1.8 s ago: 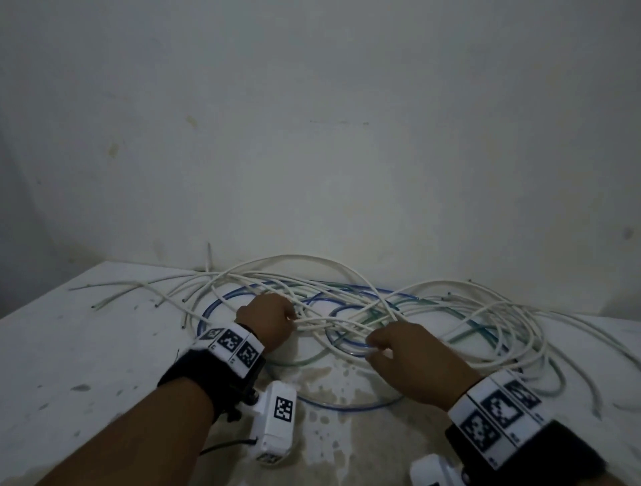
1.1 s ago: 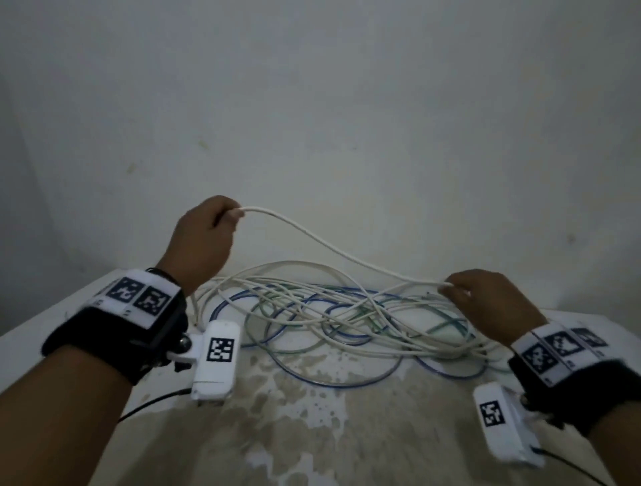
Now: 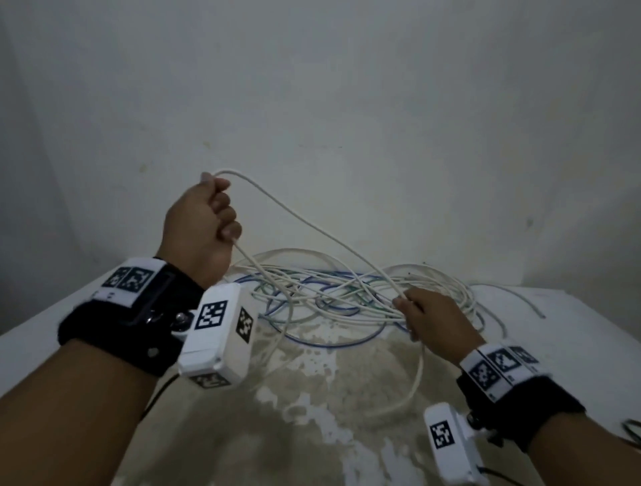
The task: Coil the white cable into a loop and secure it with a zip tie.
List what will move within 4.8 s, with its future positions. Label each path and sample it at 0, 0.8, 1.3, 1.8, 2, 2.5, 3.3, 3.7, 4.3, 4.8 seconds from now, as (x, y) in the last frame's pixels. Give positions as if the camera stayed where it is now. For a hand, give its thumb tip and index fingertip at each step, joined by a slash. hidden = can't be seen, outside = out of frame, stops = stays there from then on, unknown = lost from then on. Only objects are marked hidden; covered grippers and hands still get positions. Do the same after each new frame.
white cable: (306, 222) (376, 231) (336, 213) (335, 235) (351, 244) (366, 265) (406, 263) (471, 221) (473, 238) (401, 273)
left hand: (208, 174)/(225, 186) (363, 236)/(365, 261) (283, 221)/(297, 220) (318, 249)/(332, 247) (340, 254)/(359, 251) (363, 265)/(376, 253) (406, 284)/(418, 296) (397, 279)/(401, 299) (375, 307)/(363, 328) (344, 238)/(323, 257)
right hand: (395, 297)/(407, 318) (395, 226)/(397, 231) (394, 282)/(382, 270) (367, 261)/(355, 272) (365, 261)/(349, 279) (365, 262)/(354, 265) (436, 189)/(420, 198) (513, 116)/(505, 136) (527, 146)/(508, 170) (469, 237)/(463, 272)

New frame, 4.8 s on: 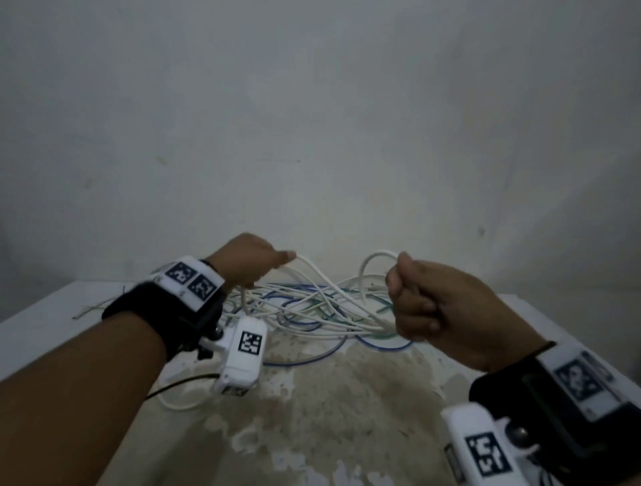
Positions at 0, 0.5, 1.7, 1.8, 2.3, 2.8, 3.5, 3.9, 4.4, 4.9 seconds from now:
white cable: (346, 291) (336, 253) (365, 314) (360, 312) (332, 312) (335, 317) (373, 271) (425, 240) (354, 314) (347, 315)
left hand: (294, 254)/(272, 275) (319, 253)/(334, 259) (345, 254)/(362, 279) (338, 252)/(345, 285) (312, 257)/(322, 275) (323, 271)/(332, 286) (381, 331)/(392, 353) (319, 322)/(318, 349) (296, 260)/(290, 282) (353, 295)/(364, 302)
right hand: (403, 255)/(396, 290) (362, 271)/(345, 302) (375, 257)/(364, 286) (369, 263)/(370, 294) (353, 272)/(334, 297) (337, 281)/(336, 308) (384, 225)/(378, 235) (457, 189)/(435, 198) (363, 307)/(362, 331) (356, 283)/(338, 313)

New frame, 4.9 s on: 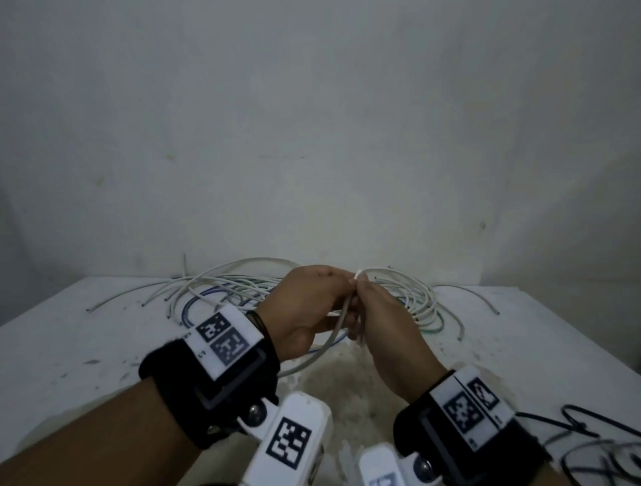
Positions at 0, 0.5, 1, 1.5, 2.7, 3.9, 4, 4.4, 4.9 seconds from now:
white cable: (351, 301) (357, 299) (320, 304) (283, 322) (279, 303) (204, 248) (208, 259) (247, 301) (275, 322)
left hand: (356, 282)/(367, 289) (355, 266)/(360, 256) (299, 257)/(306, 276) (283, 275)/(282, 300) (270, 248)/(271, 272) (178, 209)/(186, 222) (194, 220)/(208, 229) (258, 261)/(251, 278) (275, 277)/(278, 294)
right hand: (359, 271)/(342, 299) (368, 268)/(360, 287) (332, 259)/(316, 270) (277, 281)/(289, 283) (306, 267)/(297, 275) (346, 331)/(330, 307) (330, 326)/(313, 322) (300, 323)/(285, 318) (279, 278)/(270, 269)

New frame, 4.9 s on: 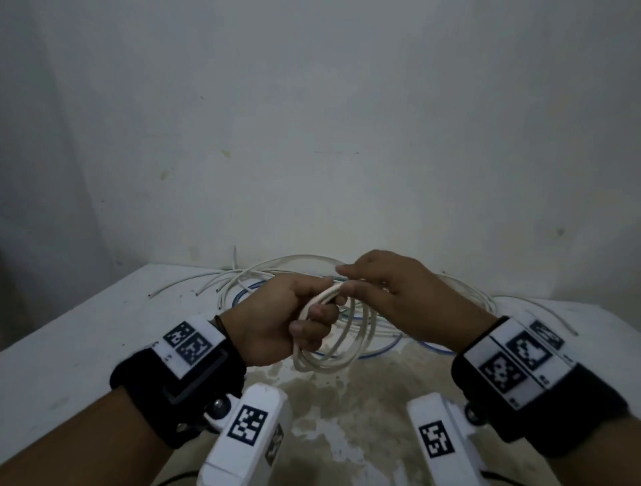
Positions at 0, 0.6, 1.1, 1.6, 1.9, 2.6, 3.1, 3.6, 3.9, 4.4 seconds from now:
white cable: (335, 329) (345, 321) (358, 318) (362, 339) (377, 354) (462, 450) outside outside (486, 456) (471, 445)
black zip tie: hidden hidden hidden hidden hidden outside outside outside outside (584, 425)
left hand: (337, 281)/(341, 300) (339, 253)/(344, 290) (341, 259)/(356, 286) (355, 283)/(349, 308) (361, 289)/(356, 321) (465, 339)/(471, 379) (499, 397)/(514, 426) (496, 414)/(512, 428) (456, 394)/(468, 401) (438, 388)/(448, 394)
right hand: (341, 282)/(330, 272) (359, 259)/(344, 285) (392, 263)/(383, 302) (379, 286)/(355, 295) (389, 299)/(374, 322) (460, 348)/(480, 384) (525, 408)/(528, 422) (513, 405)/(518, 435) (597, 411)/(597, 415) (610, 452)/(632, 462)

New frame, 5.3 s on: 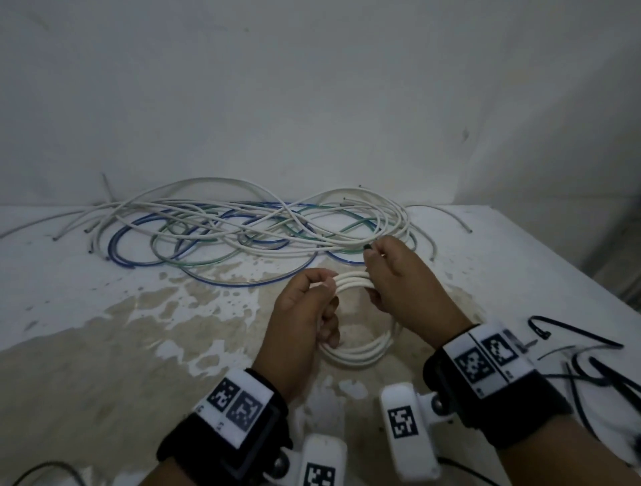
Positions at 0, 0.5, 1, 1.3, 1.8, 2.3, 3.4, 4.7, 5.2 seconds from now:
white cable: (358, 319) (336, 313) (312, 305) (306, 305) (316, 324) (299, 314) (306, 326) (320, 324) (318, 320)
black zip tie: (368, 248) (354, 215) (319, 306) (303, 329) (287, 263) (270, 268) (296, 273) (317, 275) (325, 275)
left hand: (327, 283)/(338, 286) (305, 274)/(307, 287) (282, 268)/(281, 286) (277, 268)/(276, 287) (290, 273)/(302, 277) (284, 266)/(269, 236) (292, 274)/(303, 264) (317, 276)/(328, 274) (317, 279)/(329, 277)
right hand: (363, 247)/(373, 268) (358, 235)/(357, 246) (341, 332)/(331, 337) (334, 343)/(326, 347) (309, 279)/(299, 273) (303, 270)/(305, 263) (307, 252)/(297, 247) (323, 254)/(327, 266) (330, 257)/(333, 270)

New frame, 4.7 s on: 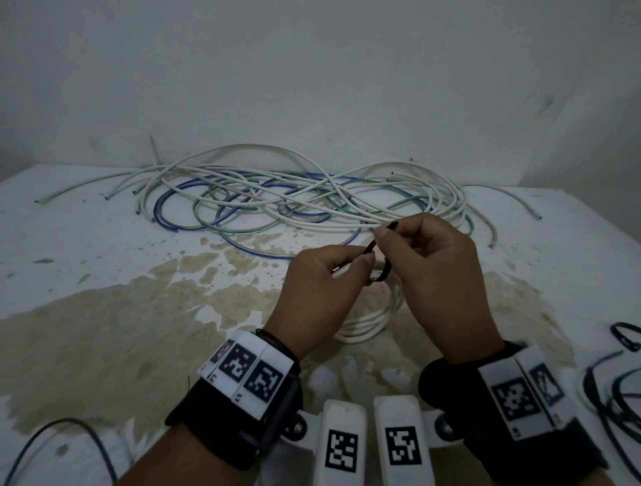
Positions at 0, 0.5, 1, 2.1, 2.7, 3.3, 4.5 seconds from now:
white cable: (366, 306) (365, 302) (371, 301) (372, 308) (377, 316) (376, 322) (136, 210)
black zip tie: (376, 251) (384, 252) (387, 247) (392, 237) (397, 245) (407, 234) (139, 126)
left hand: (366, 253)/(378, 252) (368, 256)/(380, 256) (368, 250)/(383, 249) (381, 263)/(389, 250) (382, 271)/(378, 267) (389, 272)/(392, 271) (96, 216)/(124, 232)
right hand: (377, 229)/(382, 243) (386, 232)/(388, 248) (377, 234)/(373, 251) (378, 238)/(386, 257) (385, 251)/(378, 254) (395, 244)/(395, 256) (173, 188)/(165, 207)

